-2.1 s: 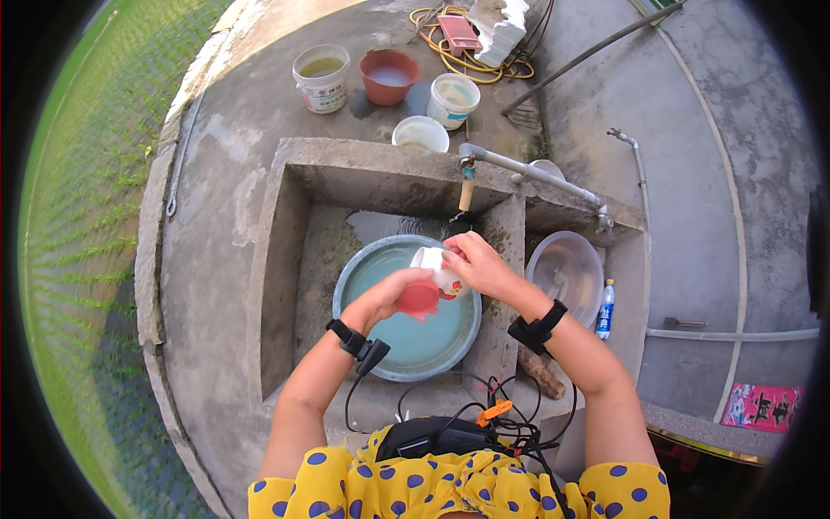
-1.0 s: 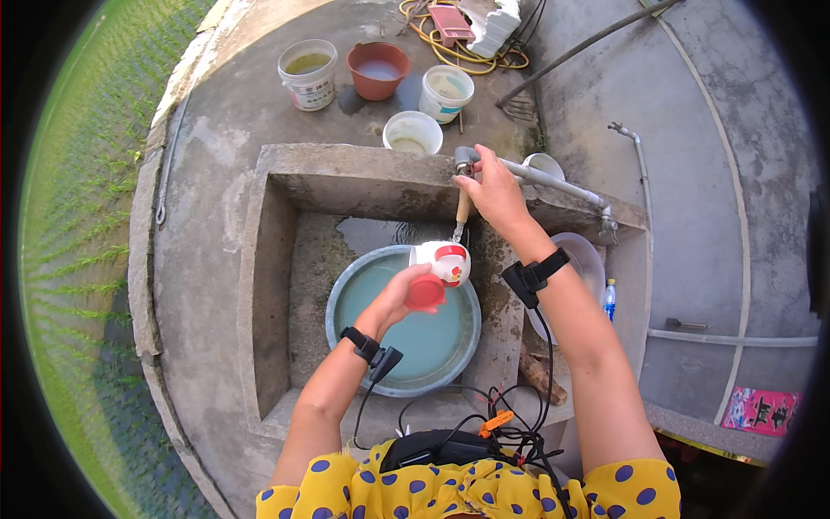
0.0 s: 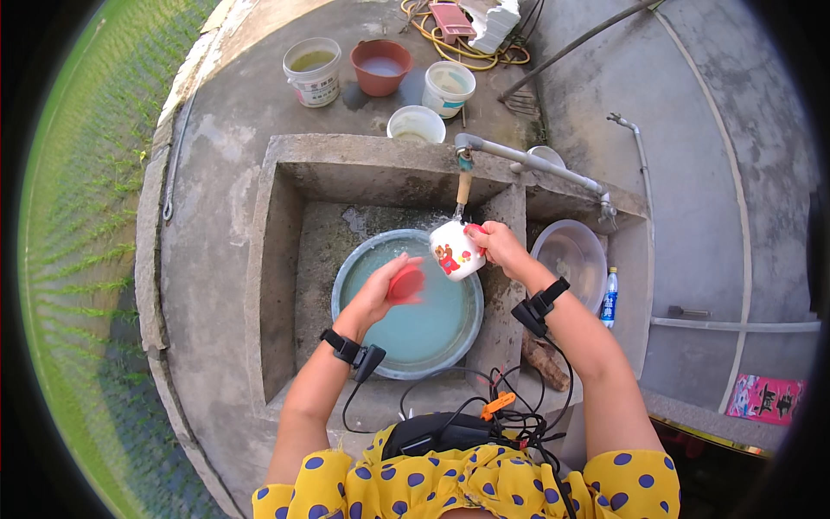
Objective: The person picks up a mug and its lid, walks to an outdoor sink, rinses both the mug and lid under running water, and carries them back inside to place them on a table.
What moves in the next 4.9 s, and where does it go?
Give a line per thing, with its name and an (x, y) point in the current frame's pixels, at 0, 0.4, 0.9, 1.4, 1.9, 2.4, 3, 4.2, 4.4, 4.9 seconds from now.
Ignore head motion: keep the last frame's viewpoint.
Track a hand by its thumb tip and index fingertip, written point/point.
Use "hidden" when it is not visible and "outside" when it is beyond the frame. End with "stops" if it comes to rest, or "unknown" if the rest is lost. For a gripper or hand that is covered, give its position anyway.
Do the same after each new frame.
white bear mug with red handle: (455, 249) (450, 242) (428, 225) (436, 219) (467, 236) (455, 249) (445, 241) (458, 237) stops
round red mug lid: (405, 283) (382, 292) (373, 294) (380, 296) (383, 292) (388, 283) (388, 280) (396, 270) stops
left hand: (404, 252)/(423, 259) (376, 260)/(399, 268) (365, 262)/(389, 269) (372, 266)/(394, 273) (372, 260)/(399, 268) (376, 256)/(400, 259) (376, 255)/(400, 256) (383, 243)/(406, 246) (382, 243)/(406, 246) (371, 240)/(402, 246)
right hand: (468, 226)/(475, 240) (468, 206)/(467, 221) (456, 206)/(452, 212) (469, 202)/(467, 210) (500, 215)/(496, 222) (459, 272)/(465, 269) (464, 270)/(461, 264) (496, 223)/(489, 237) (501, 224)/(494, 237) (479, 232)/(471, 239)

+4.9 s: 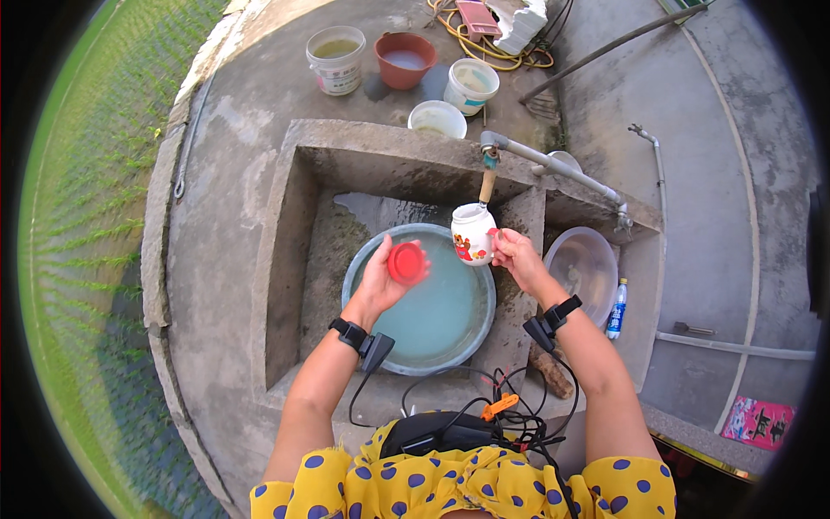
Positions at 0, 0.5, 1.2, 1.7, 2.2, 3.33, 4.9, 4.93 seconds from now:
white bear mug with red handle: (473, 235) (451, 272) (480, 255) (476, 243) (472, 243) (452, 265) (477, 251) (477, 251)
round red mug lid: (407, 263) (411, 263) (413, 279) (411, 280) (422, 274) (403, 283) (447, 274) (447, 274)
left hand: (387, 232)/(418, 240) (404, 235)/(425, 242) (416, 244)/(424, 260) (419, 249)/(427, 255) (433, 244)/(442, 243) (426, 253)/(428, 259) (459, 243)/(462, 250) (459, 243)/(461, 251)
right hand: (496, 232)/(488, 238) (465, 282)/(473, 284) (488, 249)/(492, 257) (503, 229)/(494, 237) (484, 240)/(487, 246) (462, 229)/(459, 235) (511, 163)/(507, 142) (511, 161)/(507, 138)

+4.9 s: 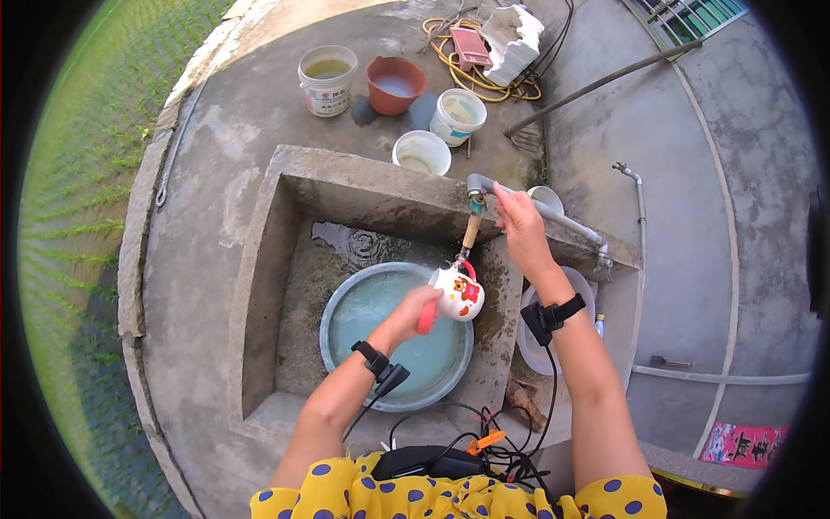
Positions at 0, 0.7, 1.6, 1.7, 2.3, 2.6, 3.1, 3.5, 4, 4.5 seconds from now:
white bear mug with red handle: (458, 293) (440, 302) (394, 317) (394, 317) (392, 327) (390, 331) (396, 339) (392, 341) (390, 342) (401, 344)
round red mug lid: (427, 315) (402, 327) (356, 348) (355, 348) (353, 357) (352, 361) (355, 367) (352, 369) (350, 371) (359, 371)
blue plastic basin: (397, 337) (397, 337) (397, 337) (397, 337) (397, 337) (397, 337) (397, 337) (397, 336) (403, 322) (409, 311)
left hand: (440, 285)/(442, 292) (417, 294)/(420, 301) (366, 314)/(372, 319) (365, 314)/(371, 319) (364, 323)/(370, 327) (359, 328)/(365, 331) (368, 335)/(373, 339) (365, 337)/(368, 343) (363, 337)/(367, 342) (374, 338)/(375, 345)
right hand: (498, 207)/(495, 184) (460, 197)/(481, 190) (457, 189)/(479, 185) (457, 189)/(479, 185) (471, 189)/(486, 187) (474, 295)/(475, 292) (460, 365)/(456, 366) (461, 364)/(455, 360) (479, 317)/(475, 316) (483, 292)/(476, 290)

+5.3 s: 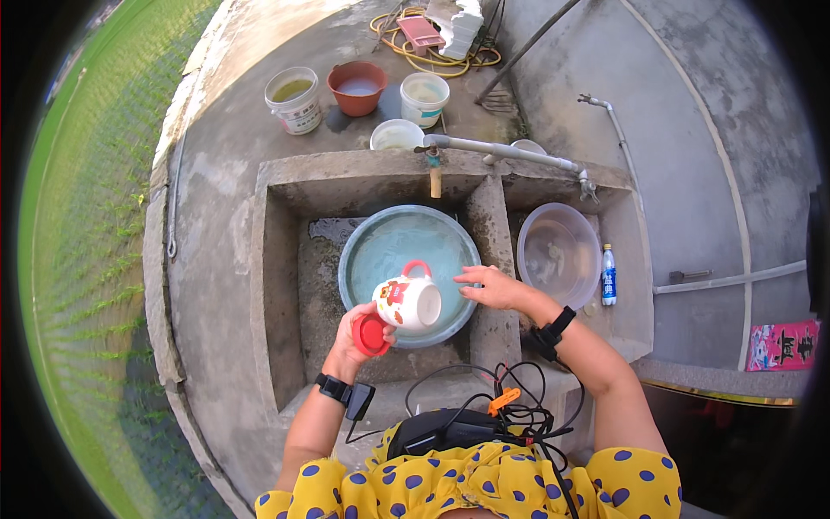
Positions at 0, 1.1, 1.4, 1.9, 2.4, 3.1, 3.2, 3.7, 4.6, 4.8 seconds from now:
white bear mug with red handle: (407, 301) (425, 338) (467, 333) (568, 403) (562, 465) (500, 505) (500, 503) (529, 507) hidden hidden
round red mug lid: (371, 335) (378, 350) (390, 334) (409, 349) (393, 367) (338, 393) (343, 392) (337, 400) (326, 412) (351, 412)
left hand: (372, 299)/(388, 302) (395, 322)/(409, 323) (399, 303)/(416, 298) (411, 316)/(429, 316) (417, 350)/(394, 330) (353, 377)/(334, 361) (354, 379)/(335, 363) (327, 390)/(314, 375) (330, 401)/(319, 389) (334, 403)/(322, 389)
right hand: (459, 289)/(451, 273) (452, 307)/(449, 313) (474, 325)/(472, 330) (565, 431)/(568, 422) (562, 463)/(560, 469) (505, 496)/(499, 503) (503, 493)/(500, 500) (513, 493)/(511, 494) (505, 495)/(502, 499) (495, 498)/(494, 503)

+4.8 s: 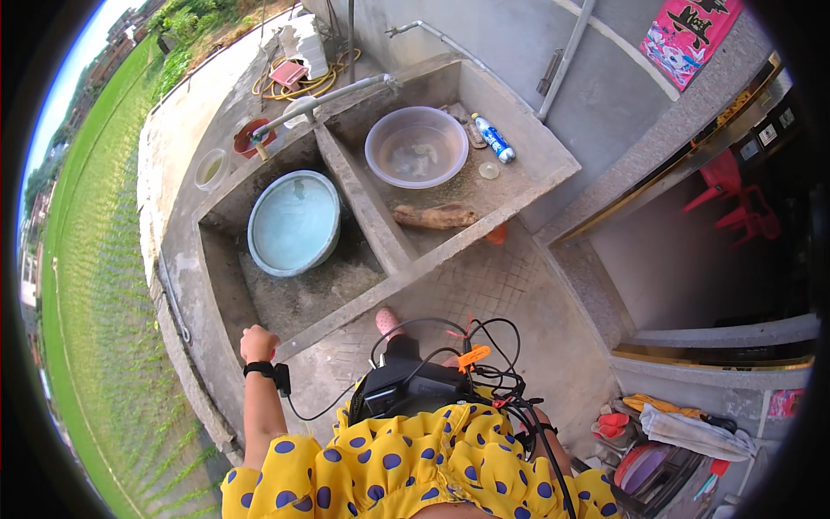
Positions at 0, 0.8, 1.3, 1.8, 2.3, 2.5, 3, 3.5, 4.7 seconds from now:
white bear mug with red handle: hidden (521, 443) hidden hidden hidden hidden hidden hidden (696, 336)
round red mug lid: (282, 342) (345, 286) (350, 248) (381, 259) (427, 304) (418, 298) (432, 289) (446, 279) (665, 239)
left hand: (268, 338)/(260, 333) (358, 273)/(346, 271) (370, 237)/(361, 233) (400, 249)/(392, 245) (439, 290)/(426, 284) (429, 286)/(415, 277) (406, 263)/(388, 246) (462, 267)/(450, 249) (678, 238)/(674, 239)
right hand: (521, 417)/(521, 423) (525, 429)/(521, 437) (472, 463)/(469, 468) (519, 438)/(513, 447) (586, 416)/(583, 426) (572, 421)/(572, 425) (570, 414)/(568, 422) (557, 430)/(555, 434) (701, 353)/(697, 360)

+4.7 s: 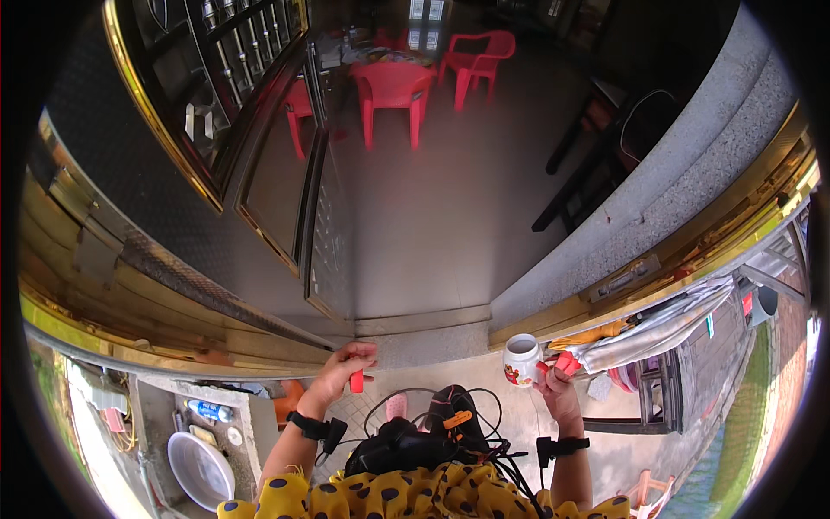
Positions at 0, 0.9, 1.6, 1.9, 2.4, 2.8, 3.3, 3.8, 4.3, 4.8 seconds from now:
white bear mug with red handle: (523, 359) (543, 162) (522, 86) (530, 70) (532, 46) (541, 43) (556, 38) (558, 35) (552, 26) (533, 12)
round red mug lid: (357, 381) (406, 177) (421, 109) (447, 84) (470, 54) (488, 45) (514, 39) (522, 30) (521, 25) (507, 18)
left hand: (368, 355)/(373, 344) (417, 156)/(416, 159) (433, 98)/(432, 102) (457, 75)/(455, 80) (478, 48)/(475, 53) (494, 41)/(493, 45) (519, 35)/(517, 39) (527, 26)/(526, 30) (523, 22)/(521, 25) (507, 14)/(504, 17)
right hand: (548, 369)/(550, 380) (574, 170)/(560, 176) (550, 86)/(541, 93) (551, 72)/(545, 77) (549, 46)/(542, 51) (556, 41)/(552, 46) (567, 38)/(565, 41) (567, 35)/(564, 36) (561, 24)/(559, 28) (541, 10)/(539, 13)

